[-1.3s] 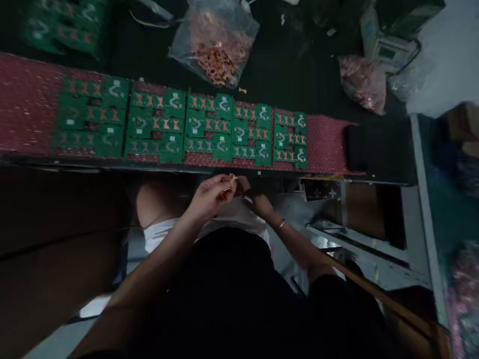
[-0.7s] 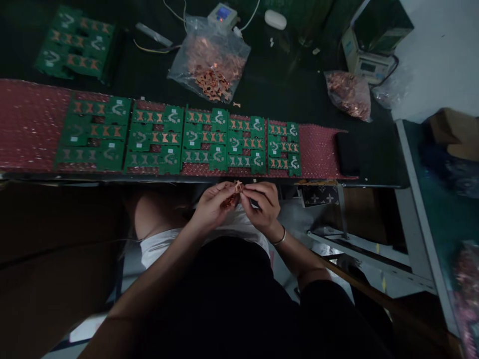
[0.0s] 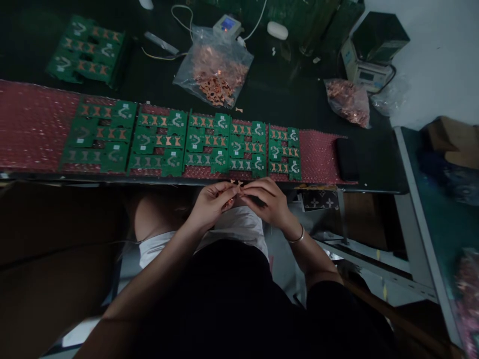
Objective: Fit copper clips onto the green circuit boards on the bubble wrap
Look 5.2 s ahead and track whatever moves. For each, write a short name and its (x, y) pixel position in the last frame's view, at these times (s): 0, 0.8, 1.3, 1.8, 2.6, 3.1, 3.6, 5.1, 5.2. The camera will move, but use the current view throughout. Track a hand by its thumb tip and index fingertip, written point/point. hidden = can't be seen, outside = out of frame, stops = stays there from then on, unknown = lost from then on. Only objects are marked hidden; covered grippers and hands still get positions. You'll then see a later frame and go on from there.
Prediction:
handful of copper clips: (229, 202) (222, 198) (220, 201) (219, 201) (213, 199) stops
copper clip: hidden (230, 179) (230, 184) (230, 192) hidden hidden hidden hidden hidden
left hand: (240, 189)/(239, 191) (230, 183)/(235, 187) (231, 187)/(233, 192) (230, 186)/(231, 188) (218, 179)/(226, 186) (219, 179)/(226, 186) (215, 179)/(224, 186) stops
right hand: (243, 200)/(240, 195) (248, 169)/(243, 168) (238, 189)/(231, 182) (234, 197)/(226, 196) (240, 170)/(233, 169) (240, 170)/(233, 168) (242, 172)/(236, 167) (232, 169)/(227, 168) (233, 169)/(226, 168)

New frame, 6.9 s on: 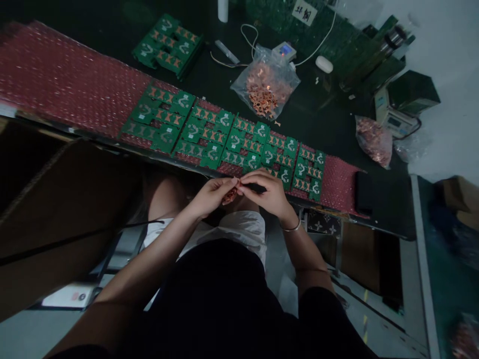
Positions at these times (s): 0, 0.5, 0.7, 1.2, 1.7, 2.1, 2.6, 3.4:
handful of copper clips: (230, 196) (222, 192) (220, 192) (216, 191) (218, 193) (212, 193) (211, 187) (208, 185)
copper clip: hidden hidden hidden hidden (230, 172) (224, 180) hidden hidden
left hand: (240, 180)/(238, 193) (230, 175)/(234, 184) (229, 174)/(233, 184) (217, 168)/(229, 191) (229, 175)/(231, 178) (226, 178)/(225, 178) (219, 171)/(223, 175) (212, 167)/(221, 172)
right hand: (242, 186)/(240, 184) (241, 164)/(235, 164) (241, 163)/(235, 164) (230, 177)/(222, 172) (231, 177)/(232, 176) (228, 184)/(222, 183) (234, 164)/(228, 163) (234, 164)/(228, 164)

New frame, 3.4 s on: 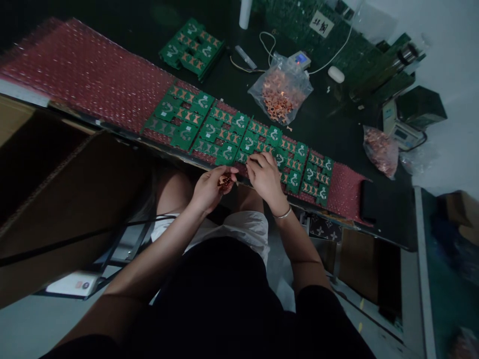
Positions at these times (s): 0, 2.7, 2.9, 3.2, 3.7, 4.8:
handful of copper clips: (225, 182) hidden (237, 219) (224, 209) (217, 203) (213, 199)
right hand: (248, 164)/(242, 165) (252, 213)/(250, 209) (246, 209)/(243, 205) (246, 169)/(241, 166) (241, 161)/(235, 160) (228, 177)/(227, 182)

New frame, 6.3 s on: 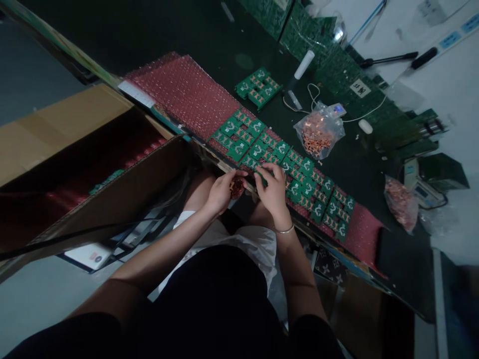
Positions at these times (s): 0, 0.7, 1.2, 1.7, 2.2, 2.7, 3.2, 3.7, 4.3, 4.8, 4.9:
handful of copper clips: (237, 186) (238, 192) (237, 191) (237, 189) hidden hidden hidden hidden hidden (217, 186) (217, 186)
left hand: (239, 170)/(248, 176) (248, 177)/(245, 186) (247, 176)/(245, 182) (244, 177)/(246, 183) (245, 178)/(245, 177) (243, 176)/(240, 178) (244, 183)/(241, 182) (236, 180)/(235, 174) (240, 190)/(237, 180) (223, 186)/(226, 176) (224, 185)/(227, 176)
right hand: (256, 175)/(253, 170) (251, 183)/(245, 181) (249, 180)/(245, 182) (247, 179)/(244, 179) (252, 166)/(249, 164) (250, 168)/(247, 167) (240, 188)/(234, 177) (233, 182)/(230, 178) (233, 191)/(230, 188) (247, 164)/(244, 165) (247, 162)/(243, 164)

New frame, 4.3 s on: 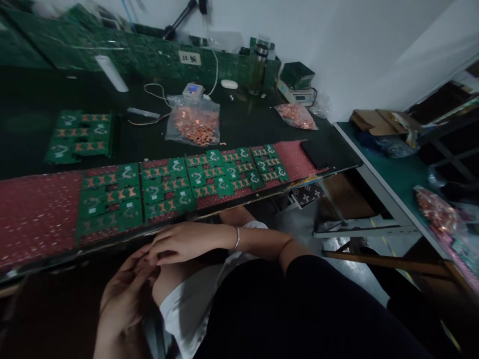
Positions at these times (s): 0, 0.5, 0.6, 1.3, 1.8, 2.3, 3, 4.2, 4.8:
handful of copper clips: hidden (129, 282) (129, 282) (125, 271) (125, 268) (141, 266) (111, 284) (88, 289) (94, 291)
left hand: (157, 256)/(150, 247) (135, 275)/(132, 260) (135, 273)/(133, 260) (113, 260)/(127, 252) (112, 259)/(127, 248) (130, 252)/(145, 249) (103, 264)/(115, 260) (66, 283)/(83, 265) (80, 275)/(95, 270)
right hand: (153, 265)/(151, 263) (147, 221)/(148, 224) (145, 220)/(148, 223) (146, 230)/(139, 231) (141, 263)/(132, 263) (138, 251)/(136, 257) (112, 261)/(105, 266) (95, 264)/(89, 266) (93, 262)/(108, 262)

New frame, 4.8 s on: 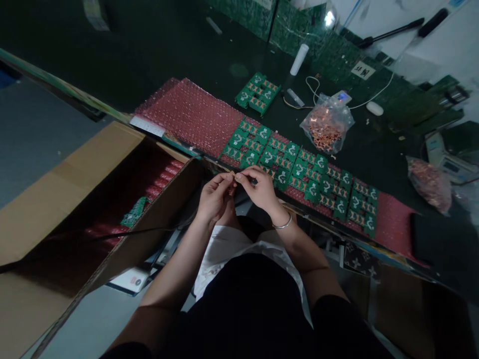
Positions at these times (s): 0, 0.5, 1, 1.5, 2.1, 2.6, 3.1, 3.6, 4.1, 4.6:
handful of copper clips: (230, 190) (224, 192) (218, 188) (214, 184) (216, 184) (216, 184) (216, 185) (218, 190) (215, 186) (212, 185)
copper clip: hidden hidden hidden hidden hidden hidden hidden (224, 178) (226, 154) hidden
left hand: (234, 177)/(234, 179) (229, 178)/(230, 181) (223, 181)/(222, 176) (214, 174)/(219, 173) (213, 172)/(221, 171) (213, 172)/(221, 172) (213, 171)/(223, 172) (227, 178)/(226, 181) (213, 173)/(220, 174) (211, 174)/(218, 175)
right hand: (237, 174)/(237, 180) (236, 177)/(232, 178) (233, 155)/(230, 157) (235, 157)/(232, 158) (233, 160)/(233, 156) (235, 159)/(232, 160) (222, 191)/(221, 186) (229, 184)/(226, 181) (229, 155)/(225, 155) (228, 153)/(225, 155)

